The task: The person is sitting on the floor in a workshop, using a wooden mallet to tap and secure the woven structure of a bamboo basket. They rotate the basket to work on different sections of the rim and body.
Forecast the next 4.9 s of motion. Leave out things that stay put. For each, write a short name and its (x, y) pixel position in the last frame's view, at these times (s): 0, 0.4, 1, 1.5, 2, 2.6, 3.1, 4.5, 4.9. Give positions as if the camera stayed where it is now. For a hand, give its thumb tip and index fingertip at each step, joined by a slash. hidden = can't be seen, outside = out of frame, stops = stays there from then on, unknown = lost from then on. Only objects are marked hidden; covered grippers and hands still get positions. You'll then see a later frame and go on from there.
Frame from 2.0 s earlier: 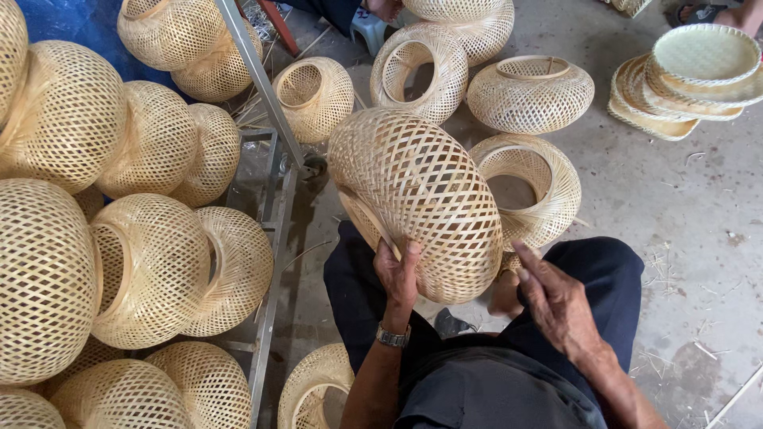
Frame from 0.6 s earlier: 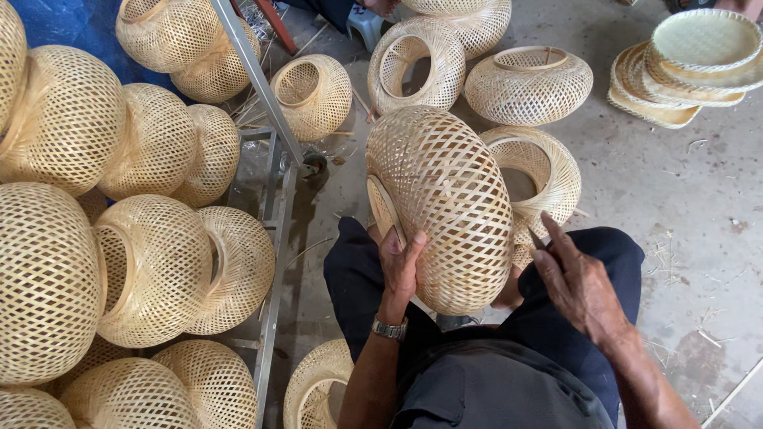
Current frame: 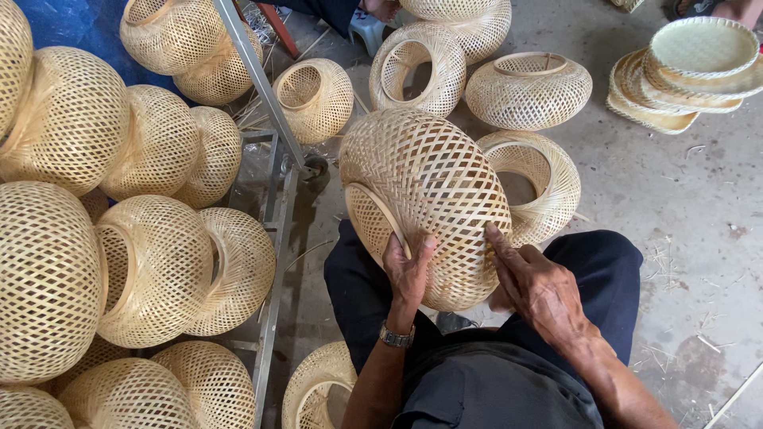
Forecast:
round woven bamboo basket: (427, 205) (427, 209) (436, 212) (460, 216) (459, 216) (459, 214) (461, 216) (455, 215) (453, 214)
wooden-handled knife: hidden hidden hidden (601, 288) (609, 286) (620, 282) hidden hidden (576, 291)
left hand: (430, 240)/(417, 219) (444, 239)/(433, 232) (452, 235)/(440, 226) (457, 235)/(450, 220) (450, 231)/(447, 215) (455, 231)/(449, 218) (455, 233)/(449, 220) (468, 245)/(464, 234) (430, 238)/(443, 237)
right hand: (497, 267)/(492, 224) (502, 263)/(505, 226) (532, 264)/(532, 232) (527, 271)/(509, 219) (556, 243)/(549, 207) (528, 274)/(506, 221) (537, 254)/(523, 221) (491, 280)/(487, 242) (547, 245)/(563, 213)

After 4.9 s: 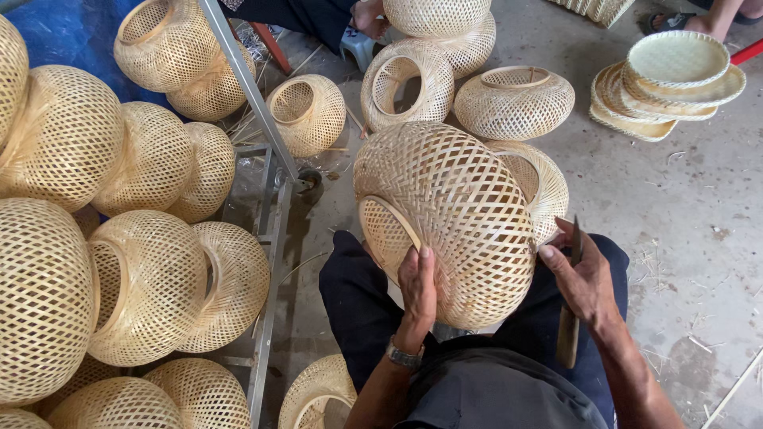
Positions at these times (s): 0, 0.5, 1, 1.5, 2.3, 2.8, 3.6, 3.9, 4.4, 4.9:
wooden-handled knife: (571, 296) (554, 297) (536, 271) (530, 269) (526, 261) (561, 260) (579, 272) (557, 271) (527, 268) (532, 264)
left hand: (425, 246)/(438, 244) (428, 228)/(431, 218) (435, 240)/(426, 223) (430, 240)/(423, 227) (430, 229)/(433, 222) (435, 227)/(437, 224) (415, 225)/(422, 225) (415, 230)/(423, 224) (427, 237)/(426, 228) (430, 246)/(421, 239)
right hand: (540, 250)/(555, 218) (512, 279)/(534, 231) (493, 275)/(506, 237) (488, 279)/(498, 248) (505, 273)/(491, 245) (504, 273)/(479, 240) (532, 252)/(534, 227) (509, 267)/(514, 242) (499, 268)/(507, 248) (501, 270)/(509, 242)

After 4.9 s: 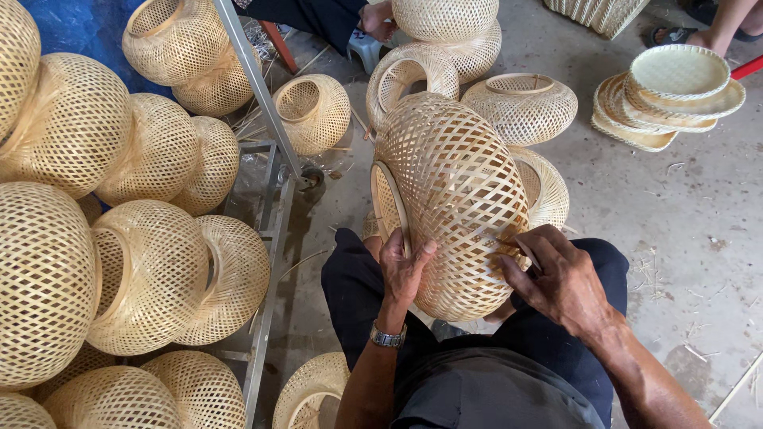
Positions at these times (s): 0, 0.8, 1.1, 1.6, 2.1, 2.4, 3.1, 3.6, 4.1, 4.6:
round woven bamboo basket: (452, 205) (445, 205) (444, 205) (445, 207) (465, 218) (467, 221) (458, 214) (444, 209) (439, 201) (433, 193)
wooden-handled knife: (534, 262) (529, 267) (533, 267) (541, 293) (526, 257) (519, 257) (564, 302) (541, 310) (541, 296) (514, 253)
left hand: (433, 242)/(424, 235) (437, 253)/(425, 240) (426, 253)/(420, 237) (393, 198)/(413, 203) (419, 203)/(431, 209) (421, 204)/(433, 210) (406, 208)/(421, 206) (401, 215)/(412, 209) (405, 221)/(411, 211) (403, 228)/(405, 214)
right hand: (503, 267)/(513, 240) (493, 271)/(500, 241) (498, 260)/(509, 229) (500, 266)/(509, 227) (506, 265)/(492, 238) (503, 270)/(489, 242) (536, 256)/(527, 251) (520, 268)/(509, 262) (512, 257)/(508, 250) (504, 264)/(514, 220)

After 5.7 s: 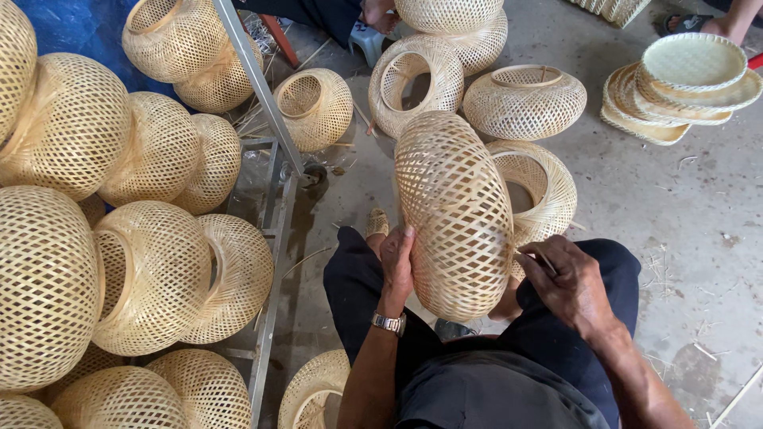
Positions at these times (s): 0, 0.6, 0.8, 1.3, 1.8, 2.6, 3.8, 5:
round woven bamboo basket: (454, 214) (467, 223) (466, 221) (470, 188) (470, 195) (459, 211) stops
wooden-handled knife: (548, 267) (552, 260) (551, 260) (561, 275) (557, 256) (530, 250) (565, 311) (529, 271)
left hand: (408, 230)/(418, 223) (429, 231)/(434, 234) (429, 231)/(435, 230) (412, 212)/(419, 223) (366, 181)/(399, 182) (406, 163)/(424, 169) (399, 179)/(415, 176) (408, 225)/(417, 218)
right hand: (521, 263)/(520, 245) (508, 270)/(492, 243) (507, 270)/(491, 243) (542, 241)/(529, 208) (532, 239)/(531, 196) (512, 258)/(502, 233) (565, 253)/(548, 253) (492, 277)/(504, 251)

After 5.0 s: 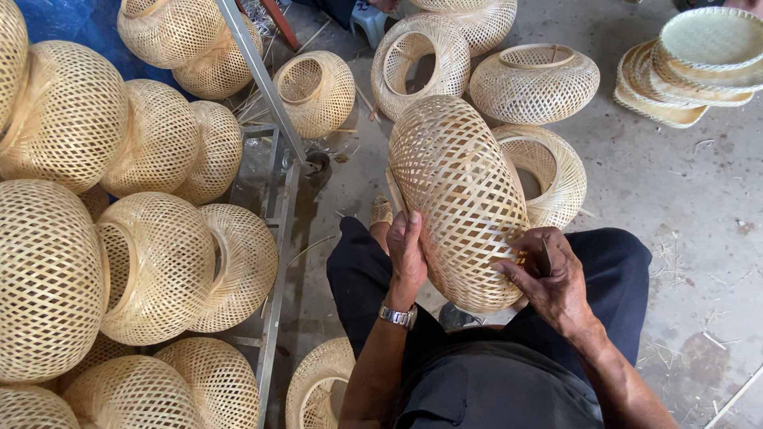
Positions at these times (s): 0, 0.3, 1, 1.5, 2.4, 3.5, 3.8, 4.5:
round woven bamboo basket: (459, 203) (456, 202) (450, 203) (458, 212) (452, 210) (433, 200) (426, 199) (420, 202)
wooden-handled knife: (536, 265) (547, 271) (575, 287) (599, 275) (516, 275) (557, 313) (512, 260) (503, 261)
left hand: (412, 217)/(422, 210) (407, 217)/(418, 208) (396, 210)/(409, 198) (408, 207)/(420, 204) (413, 209)/(421, 205) (415, 216)/(415, 211) (407, 223)/(407, 216) (418, 230)/(416, 232)
right hand: (498, 270)/(511, 244) (508, 270)/(520, 236) (522, 289)/(520, 233) (524, 284)/(492, 238) (500, 288)/(497, 248) (485, 294)/(475, 260) (504, 272)/(519, 221) (497, 269)/(496, 230)

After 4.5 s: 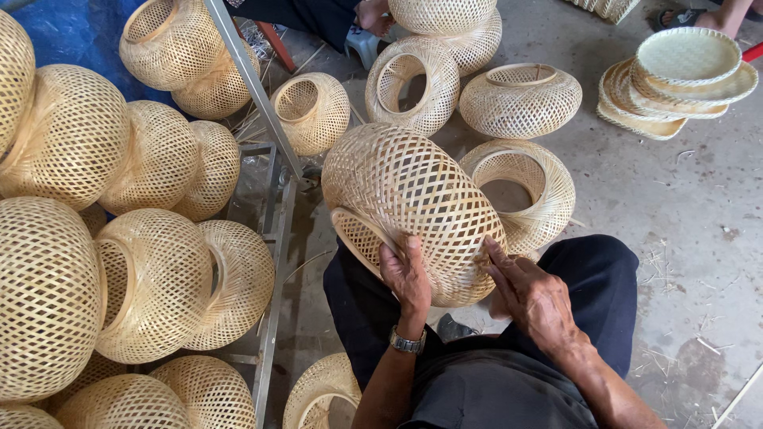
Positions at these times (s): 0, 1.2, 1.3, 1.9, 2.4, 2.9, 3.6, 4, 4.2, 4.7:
round woven bamboo basket: (414, 212) (421, 215) (423, 217) (429, 214) (441, 206) (449, 205) stops
wooden-handled knife: (495, 267) hidden hidden (504, 337) (620, 278) (540, 275) (535, 272) (546, 277) (546, 291) (559, 301)
left hand: (412, 239)/(410, 241) (426, 247)/(422, 241) (429, 246)/(424, 241) (425, 237)/(423, 229) (380, 222)/(394, 212) (386, 223)/(404, 217) (395, 227)/(411, 224) (401, 233)/(412, 219) (406, 231)/(414, 218) (403, 231)/(409, 214)
right hand: (489, 275)/(487, 238) (496, 268)/(496, 230) (497, 270)/(497, 232) (458, 330)/(445, 296) (595, 269)/(615, 260) (497, 283)/(504, 253) (491, 283)/(498, 258) (500, 284)/(508, 265) (505, 283)/(512, 259) (523, 282)/(531, 258)

